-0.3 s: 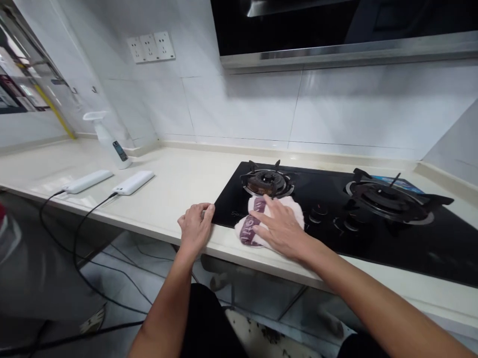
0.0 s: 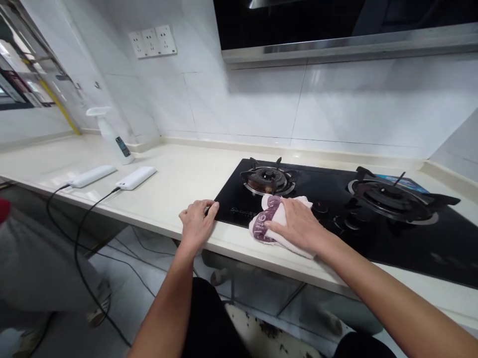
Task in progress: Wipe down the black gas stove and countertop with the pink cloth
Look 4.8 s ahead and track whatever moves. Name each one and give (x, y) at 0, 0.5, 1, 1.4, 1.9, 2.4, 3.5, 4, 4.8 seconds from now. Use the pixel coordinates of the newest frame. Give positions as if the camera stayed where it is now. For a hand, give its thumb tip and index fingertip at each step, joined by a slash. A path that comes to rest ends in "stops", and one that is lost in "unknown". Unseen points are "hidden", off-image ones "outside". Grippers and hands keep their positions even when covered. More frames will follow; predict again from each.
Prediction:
pink cloth with purple pattern: (281, 223) (236, 238) (259, 251) (382, 286) (281, 224) (366, 262) (379, 221) (346, 201) (304, 169)
right hand: (267, 221)/(279, 201) (220, 269)/(220, 233) (252, 283)/(249, 243) (378, 302)/(380, 266) (281, 234)/(282, 207) (379, 271)/(369, 247) (378, 215)/(391, 214) (342, 195)/(339, 190) (297, 160)/(309, 161)

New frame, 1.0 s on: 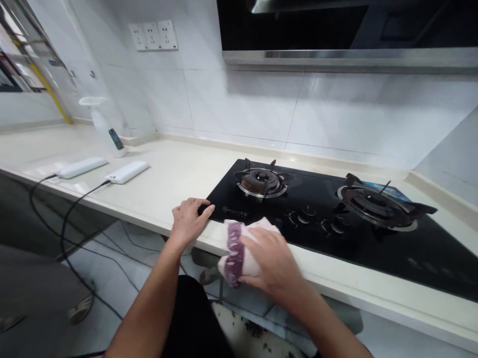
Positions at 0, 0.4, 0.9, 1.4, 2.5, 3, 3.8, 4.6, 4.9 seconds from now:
pink cloth with purple pattern: (246, 251) (360, 290) (270, 225) (347, 266) (363, 229) (333, 208) (297, 174) (304, 196) (313, 197)
right hand: (236, 281)/(237, 242) (355, 304)/(359, 271) (269, 235)/(271, 209) (358, 275)/(350, 252) (362, 223)/(373, 222) (330, 201)/(328, 197) (291, 165)/(303, 166) (294, 191)/(297, 186) (304, 195)/(302, 189)

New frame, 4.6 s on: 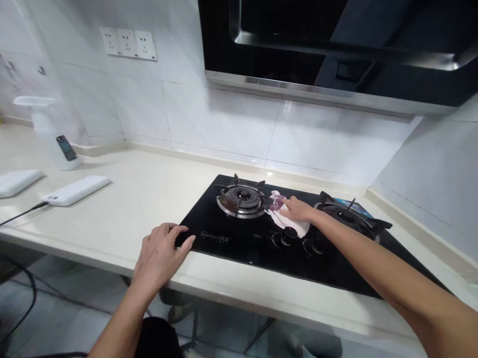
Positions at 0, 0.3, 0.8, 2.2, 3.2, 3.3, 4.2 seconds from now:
pink cloth with purple pattern: (287, 214) (295, 215) (283, 223) (289, 221) (254, 239) (253, 244) (232, 262)
left hand: (191, 235)/(187, 230) (192, 236)/(188, 231) (192, 235)/(187, 230) (190, 234)/(187, 229) (192, 235)/(189, 232) (192, 235)/(189, 232) (245, 291)/(246, 262)
right hand: (277, 210)/(279, 204) (286, 214)/(285, 207) (276, 225)/(274, 217) (279, 217)/(280, 220) (237, 224)/(247, 228) (238, 224)/(248, 230) (233, 229)/(233, 237)

